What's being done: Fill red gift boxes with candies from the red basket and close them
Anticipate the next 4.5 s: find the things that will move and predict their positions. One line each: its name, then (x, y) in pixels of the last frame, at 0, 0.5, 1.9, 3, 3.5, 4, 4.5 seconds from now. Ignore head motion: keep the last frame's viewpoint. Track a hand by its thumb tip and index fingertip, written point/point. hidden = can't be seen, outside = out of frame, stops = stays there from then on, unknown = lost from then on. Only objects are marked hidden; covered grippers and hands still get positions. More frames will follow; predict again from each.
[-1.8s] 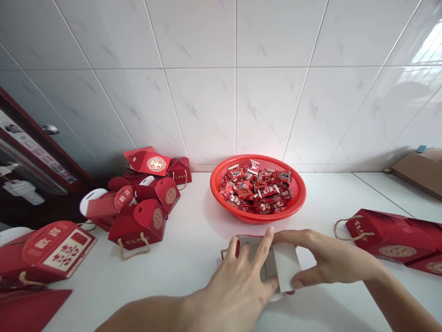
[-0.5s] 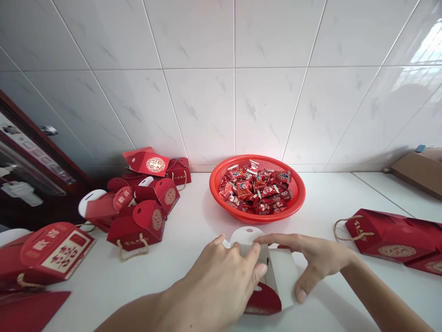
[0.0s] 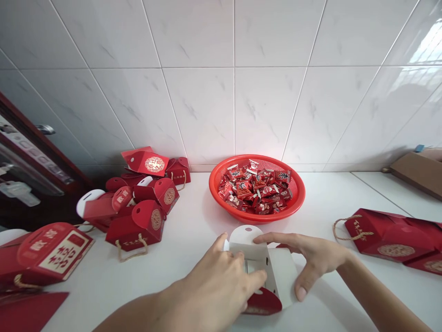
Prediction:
red gift box with rope handles: (260, 273) hidden (249, 266) stops
right hand: (307, 316)/(253, 243) (302, 290)/(265, 241) (270, 190)/(268, 190) (267, 192)/(266, 191) stops

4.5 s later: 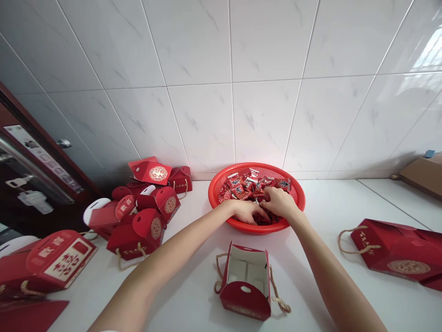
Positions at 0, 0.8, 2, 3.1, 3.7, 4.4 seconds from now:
left hand: (256, 233)/(270, 226) (257, 227)/(254, 222) (246, 181)/(253, 183) (252, 192)/(254, 184) (252, 189)/(255, 182) (242, 194)/(248, 182)
right hand: (265, 202)/(265, 202) (265, 202)/(264, 201) (260, 186)/(263, 183) (262, 187)/(262, 184) (263, 187)/(264, 184) (264, 184)/(268, 184)

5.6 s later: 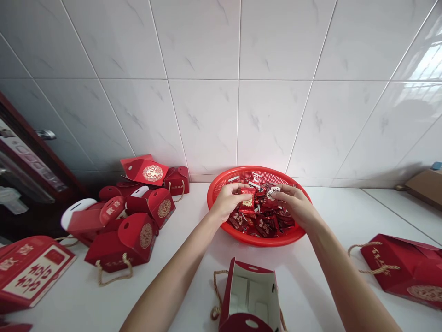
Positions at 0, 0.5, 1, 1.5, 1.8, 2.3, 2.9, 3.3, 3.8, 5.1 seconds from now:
red candy bunch with round white label: (273, 194) (269, 197) (269, 197) (270, 197) (271, 195) (275, 192) (272, 196) (271, 197) (280, 191) (283, 190)
left hand: (253, 196)/(252, 188) (255, 196)/(256, 193) (257, 196)/(260, 195) (259, 197)/(259, 195) (261, 198)/(259, 195) (262, 204)/(260, 197) (260, 198)/(258, 195) (259, 199)/(259, 193) (254, 195)/(256, 190) (251, 216)/(252, 217)
right hand: (268, 193)/(271, 193) (265, 197)/(265, 195) (265, 199)/(265, 197) (266, 198)/(267, 196) (268, 197)/(269, 196) (271, 192)/(274, 194) (268, 196)/(271, 196) (267, 199)/(271, 200) (275, 190)/(280, 194) (278, 188)/(282, 191)

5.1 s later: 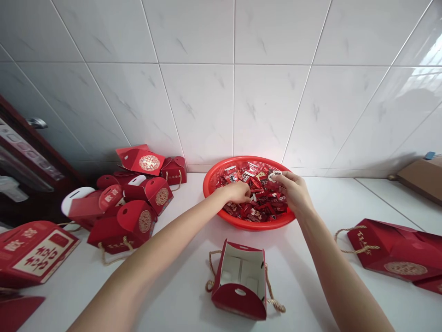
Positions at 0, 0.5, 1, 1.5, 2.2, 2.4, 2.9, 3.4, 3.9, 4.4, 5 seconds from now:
left hand: (245, 204)/(246, 205) (246, 214)/(245, 209) (245, 197)/(246, 189) (243, 182)/(246, 177) (247, 167)/(229, 174) (246, 166)/(230, 175) (248, 170)/(243, 179) (243, 196)/(246, 200) (236, 203)/(243, 204) (247, 189)/(246, 192) (250, 175)/(246, 176)
right hand: (270, 176)/(274, 179) (270, 176)/(274, 180) (272, 175)/(280, 180) (275, 174)/(284, 180) (273, 175)/(282, 180) stops

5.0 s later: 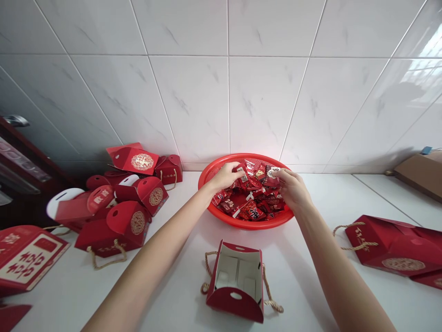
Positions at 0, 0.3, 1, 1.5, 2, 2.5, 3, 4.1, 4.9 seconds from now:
red candy bunch with round white label: (273, 173) (273, 173) (273, 173) (270, 175) (262, 181) (257, 182) (270, 173) (279, 167) (274, 172)
red candy with long white label: hidden hidden hidden hidden hidden hidden hidden (249, 165) (242, 254)
left hand: (247, 173)/(243, 174) (242, 168)/(244, 162) (241, 166)/(239, 163) (250, 174)/(247, 171) (250, 172)/(249, 170) (243, 180)/(252, 175) (254, 171)/(253, 173) (249, 167)/(248, 167) (236, 247)/(242, 249)
right hand: (270, 173)/(278, 178) (270, 173)/(278, 177) (270, 172)/(278, 177) (266, 175)/(270, 178) (258, 180)/(264, 183) (256, 185)/(257, 185) (267, 170)/(272, 175) (276, 166)/(284, 172) (269, 171)/(281, 177)

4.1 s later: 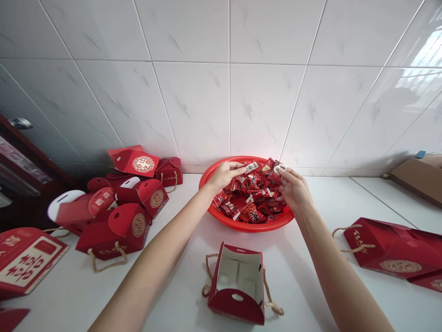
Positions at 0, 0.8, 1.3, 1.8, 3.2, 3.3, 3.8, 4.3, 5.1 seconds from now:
red gift box with rope handles: (238, 283) (238, 283) (237, 302) (228, 312) (225, 295) (229, 295) (232, 298) (231, 292) (231, 282)
red candy bunch with round white label: (279, 170) (274, 175) (270, 177) (266, 181) (271, 304) (267, 303) (264, 311) (260, 245) (247, 193)
red candy with long white label: (249, 168) (243, 255) (234, 290) (232, 281) stops
red and gold wrapped candy: hidden hidden hidden (251, 187) (211, 270) (218, 279) (222, 298) (219, 286) (219, 286)
left hand: (249, 170)/(249, 170) (237, 248)/(243, 251) (230, 280)/(220, 298) (238, 254)/(234, 260) (209, 266)/(198, 287) (209, 270)/(202, 293) (215, 304)/(223, 299) unknown
right hand: (276, 169)/(283, 175) (269, 174)/(280, 180) (267, 176)/(276, 180) (263, 180)/(272, 182) (278, 307)/outside (273, 306)/outside (266, 310)/outside (259, 258)/(256, 256) (248, 189)/(252, 192)

